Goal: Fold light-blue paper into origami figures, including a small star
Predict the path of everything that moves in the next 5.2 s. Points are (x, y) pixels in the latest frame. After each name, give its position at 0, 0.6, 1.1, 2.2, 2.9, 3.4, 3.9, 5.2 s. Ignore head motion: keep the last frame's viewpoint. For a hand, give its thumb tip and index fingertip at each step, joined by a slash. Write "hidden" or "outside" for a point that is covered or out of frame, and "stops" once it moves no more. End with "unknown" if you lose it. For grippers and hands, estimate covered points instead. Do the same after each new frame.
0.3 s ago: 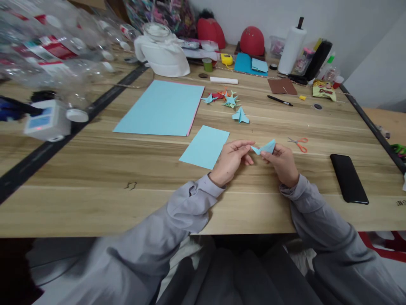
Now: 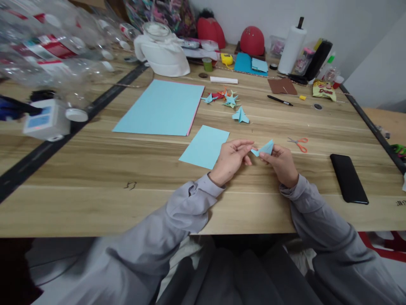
light-blue origami star: (266, 149) (264, 148) (266, 148) (263, 142) (254, 139) (257, 145) (255, 146) (251, 147)
left hand: (257, 145)/(254, 144) (263, 156)/(257, 147) (264, 154)/(257, 148) (260, 148)/(261, 137) (256, 142)/(252, 132) (255, 148)/(255, 146) (259, 150)/(255, 143) (254, 142)/(247, 136)
right hand: (258, 154)/(262, 155) (260, 154)/(261, 156) (258, 153)/(260, 159) (260, 150)/(267, 139) (256, 142)/(257, 135) (258, 146)/(256, 142) (253, 148)/(256, 143) (249, 153)/(254, 158)

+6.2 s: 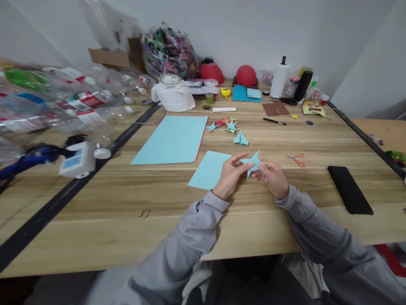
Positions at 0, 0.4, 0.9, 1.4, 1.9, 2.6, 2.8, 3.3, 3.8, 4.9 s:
light-blue origami star: (253, 163) (253, 161) (249, 158) (249, 159) (248, 157) (254, 160) (255, 161) (247, 155) stops
small orange-handled scissors: (296, 158) (296, 158) (296, 157) (294, 160) (264, 164) (263, 168) (262, 167) (256, 176) (252, 178) (253, 179)
left hand: (255, 164)/(250, 158) (256, 165)/(248, 164) (253, 162)/(247, 161) (253, 162)/(250, 160) (254, 162)/(248, 158) (260, 166)/(252, 161) (260, 166)/(254, 164) (251, 158)/(243, 159) stops
right hand: (257, 165)/(253, 168) (255, 166)/(255, 174) (299, 159)/(295, 155) (299, 162)/(295, 160) (260, 172)/(262, 168) (255, 175)/(261, 171) (255, 174)/(261, 171) (257, 177)/(253, 183) (255, 184)/(250, 185) (254, 184)/(250, 186)

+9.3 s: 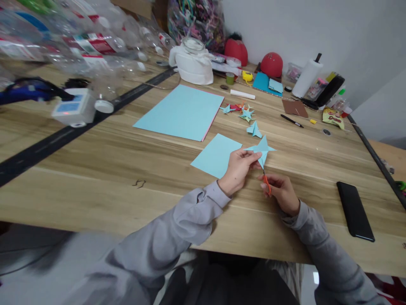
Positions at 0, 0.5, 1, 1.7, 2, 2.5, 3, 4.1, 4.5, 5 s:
light-blue origami star: (263, 150) (263, 150) (255, 140) (262, 149) (262, 149) (262, 148) (273, 170) (278, 167) (278, 169) (275, 170)
small orange-handled scissors: (265, 179) (265, 179) (268, 178) (289, 168) (288, 170) (290, 170) (297, 175) stops
left hand: (266, 154)/(256, 157) (266, 154)/(256, 157) (260, 147)/(250, 149) (267, 154)/(255, 156) (267, 155)/(256, 155) (267, 154)/(256, 161) (275, 177)/(269, 182) (274, 181)/(275, 165) (268, 177)/(274, 176) (271, 178)/(269, 178)
right hand: (258, 187)/(257, 183) (258, 186)/(257, 184) (259, 187)/(265, 177) (287, 174)/(283, 171) (288, 174)/(283, 171) (287, 172)/(282, 166) (272, 174)/(271, 158) (276, 167)/(276, 169) (271, 171)/(272, 172) (269, 173)/(272, 174)

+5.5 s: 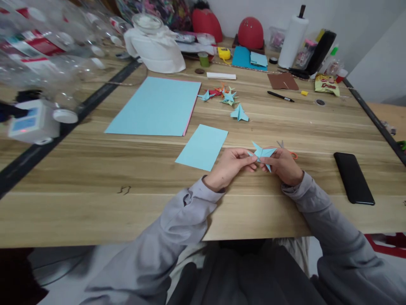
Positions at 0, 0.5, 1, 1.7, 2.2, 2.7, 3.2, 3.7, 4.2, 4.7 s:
left hand: (262, 158)/(257, 161) (259, 157)/(253, 161) (262, 159)/(255, 161) (258, 158)/(252, 160) (261, 156)/(250, 155) (258, 154)/(249, 154) (262, 156)/(251, 151) (260, 159)/(250, 151) (261, 160)/(252, 153) (261, 166)/(254, 156)
right hand: (258, 161)/(260, 158) (257, 161)/(259, 155) (258, 161)/(260, 156) (255, 161)/(258, 160) (256, 160)/(261, 161) (257, 160)/(261, 160) (256, 160)/(260, 160) (256, 161)/(258, 159) (259, 161)/(255, 149) (256, 167)/(254, 150)

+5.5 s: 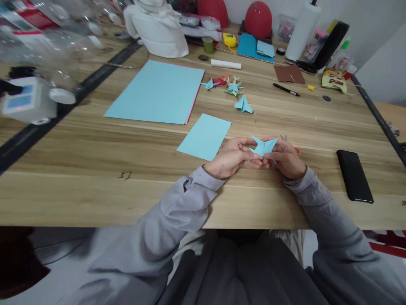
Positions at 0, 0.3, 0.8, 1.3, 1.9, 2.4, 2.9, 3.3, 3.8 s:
light-blue origami star: (263, 147) (267, 145) (266, 143) (266, 144) (268, 141) (271, 143) (271, 145) stops
left hand: (263, 157)/(260, 146) (266, 155)/(262, 144) (262, 147)/(259, 141) (264, 151)/(257, 147) (262, 157)/(261, 158) (266, 156)/(261, 157) (264, 156)/(263, 159) (264, 156)/(261, 160) (264, 151)/(258, 153)
right hand: (263, 156)/(260, 143) (262, 155)/(264, 143) (267, 149)/(267, 145) (264, 144)/(265, 152) (266, 143)/(266, 150) (263, 151)/(265, 152) (262, 151)/(266, 153) (261, 153)/(266, 153) (264, 149)/(266, 150)

